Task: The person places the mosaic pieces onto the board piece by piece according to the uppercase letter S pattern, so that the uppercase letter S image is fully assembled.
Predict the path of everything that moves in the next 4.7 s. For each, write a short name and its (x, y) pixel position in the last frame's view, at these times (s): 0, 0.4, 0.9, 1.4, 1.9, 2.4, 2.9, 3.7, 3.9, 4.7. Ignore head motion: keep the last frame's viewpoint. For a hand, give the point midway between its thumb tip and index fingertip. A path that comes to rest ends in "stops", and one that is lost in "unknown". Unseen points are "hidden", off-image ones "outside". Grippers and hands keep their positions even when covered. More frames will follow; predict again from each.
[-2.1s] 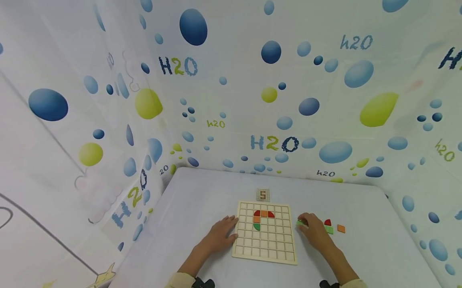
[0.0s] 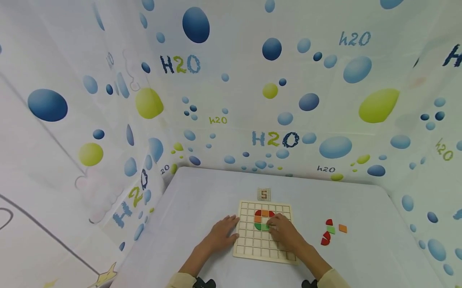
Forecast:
red quarter-circle tile: (325, 242) (325, 241) (325, 240) (321, 239) (320, 237) (312, 234) (294, 224) (274, 227) stops
right hand: (263, 227) (294, 225) (317, 241) (313, 238) (313, 238) (304, 235) (285, 225) (265, 231) stops

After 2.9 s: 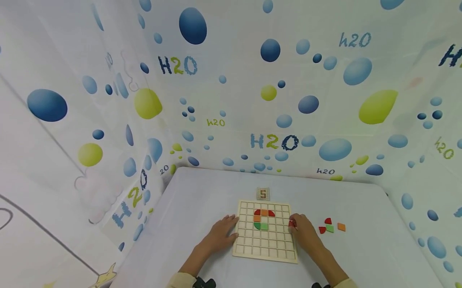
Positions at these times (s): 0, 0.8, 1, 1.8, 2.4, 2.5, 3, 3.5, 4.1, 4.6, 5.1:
red quarter-circle tile: (292, 223) (273, 227) stops
right hand: (283, 225) (264, 231) (264, 231) (265, 230) (264, 223) (265, 219) (264, 218) (285, 215) (334, 220) (335, 225) (335, 232)

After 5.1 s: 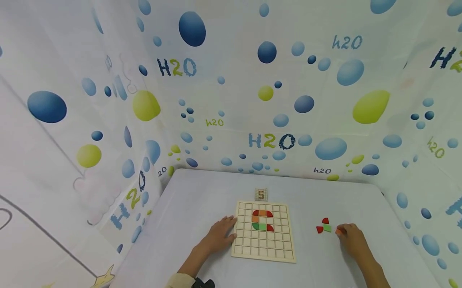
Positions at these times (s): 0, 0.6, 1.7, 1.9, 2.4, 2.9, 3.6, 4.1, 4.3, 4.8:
orange square tile: (339, 232) (323, 244) (274, 237) (273, 236) stops
right hand: (332, 231) (316, 242) (266, 240) (266, 241) (265, 239) (264, 239) (265, 238) (306, 225) (319, 226) (321, 228)

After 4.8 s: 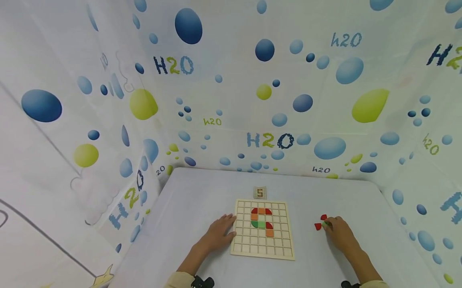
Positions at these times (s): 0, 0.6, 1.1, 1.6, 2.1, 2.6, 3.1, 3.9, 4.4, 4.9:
red quarter-circle tile: (318, 226) (317, 227) (309, 227) (299, 230) (285, 233) (271, 240) stops
right hand: (320, 225) (311, 228) (300, 230) (291, 232) (277, 234) (264, 243) stops

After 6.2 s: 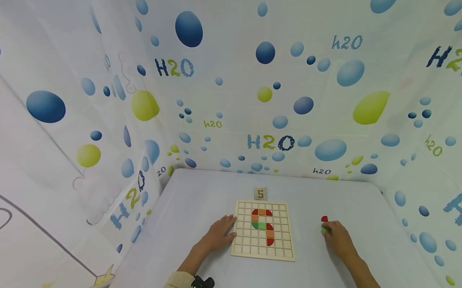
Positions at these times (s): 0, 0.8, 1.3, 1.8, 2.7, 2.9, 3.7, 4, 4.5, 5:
light green square tile: (324, 230) (311, 228) (287, 228) (266, 242) (263, 243) stops
red quarter-circle tile: (325, 218) (325, 218) (325, 218) (325, 218) (325, 218) (325, 218) (325, 218) (323, 218) (318, 219) (315, 219)
right hand: (317, 230) (303, 230) (279, 228) (259, 243) (255, 244) (255, 245) (312, 214) (315, 219) (309, 220) (307, 222)

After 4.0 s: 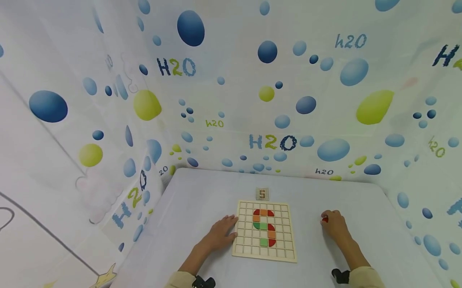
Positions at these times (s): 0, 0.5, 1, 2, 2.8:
red quarter-circle tile: (325, 219) (319, 220) (316, 220) (292, 220) (254, 239)
right hand: (317, 219) (311, 221) (308, 222) (284, 222) (247, 241)

